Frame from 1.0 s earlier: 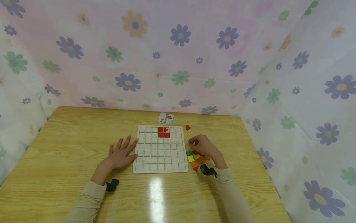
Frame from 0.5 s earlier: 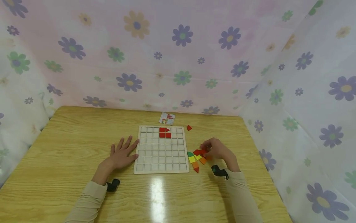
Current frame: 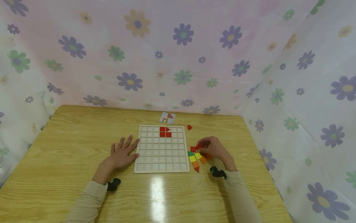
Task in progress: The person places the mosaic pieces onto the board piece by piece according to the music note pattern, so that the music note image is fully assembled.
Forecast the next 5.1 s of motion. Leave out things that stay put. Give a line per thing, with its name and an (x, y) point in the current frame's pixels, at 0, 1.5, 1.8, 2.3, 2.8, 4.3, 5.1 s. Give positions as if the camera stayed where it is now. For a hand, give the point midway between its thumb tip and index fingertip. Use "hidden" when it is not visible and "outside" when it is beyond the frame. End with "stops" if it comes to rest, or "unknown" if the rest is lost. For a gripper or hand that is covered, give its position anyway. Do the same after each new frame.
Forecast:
red triangle tile: (197, 169) (197, 164) (198, 159) (198, 161) (192, 165) (178, 135) (174, 135)
orange square tile: (196, 164) (195, 161) (193, 156) stops
yellow square tile: (192, 159) (192, 156) (190, 150) stops
dark green tile: (190, 154) (190, 151) (189, 145) stops
right hand: (202, 148) (200, 166) (200, 161) (200, 164) (195, 167) (181, 136) (177, 134)

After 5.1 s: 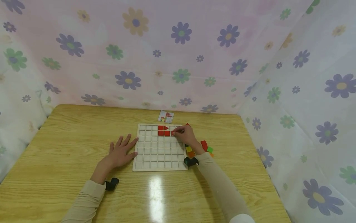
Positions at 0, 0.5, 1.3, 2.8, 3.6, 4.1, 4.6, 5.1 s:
red square tile: hidden hidden hidden (199, 143) (183, 147) (170, 153) (164, 151) (163, 145)
right hand: (176, 133) (175, 133) (175, 133) (200, 145) (187, 148) (174, 154) (168, 152) (167, 144)

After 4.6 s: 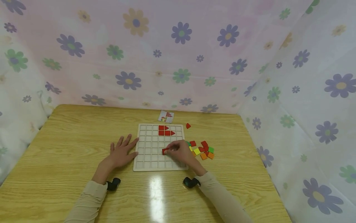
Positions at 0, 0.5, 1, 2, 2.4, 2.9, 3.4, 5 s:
red square tile: (165, 151) (164, 145) (162, 140) stops
right hand: (168, 151) (168, 144) (167, 139) (165, 138) (165, 138) (165, 138) (165, 137) (197, 143)

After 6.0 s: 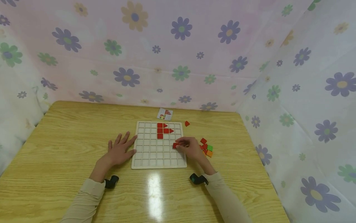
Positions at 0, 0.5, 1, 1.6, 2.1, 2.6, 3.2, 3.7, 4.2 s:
red square tile: (175, 146) (170, 146) (169, 140) (168, 136) stops
right hand: (179, 145) (174, 146) (173, 140) (172, 135) (171, 134) (171, 135) stops

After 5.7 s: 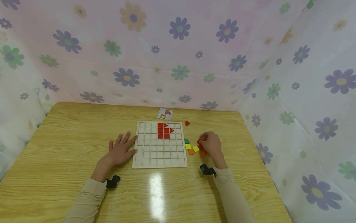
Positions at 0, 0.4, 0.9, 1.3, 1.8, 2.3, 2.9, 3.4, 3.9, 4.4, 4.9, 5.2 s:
red square tile: (200, 140) (189, 140) (178, 146) (178, 144) (176, 139) (174, 136) stops
right hand: (203, 140) (193, 140) (183, 146) (182, 144) (180, 139) (179, 135) (176, 134) (176, 134) (178, 132) (192, 141) (209, 151) (208, 151)

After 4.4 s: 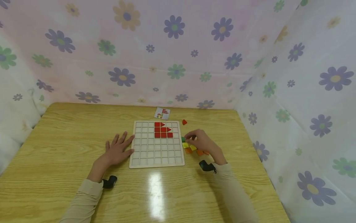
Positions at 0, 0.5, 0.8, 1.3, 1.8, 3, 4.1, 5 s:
red triangle tile: hidden (198, 146) (198, 146) (198, 146) (193, 146) (177, 135) stops
right hand: (189, 140) (206, 150) (205, 150) (205, 151) (196, 148) (179, 135) (177, 135) (186, 135)

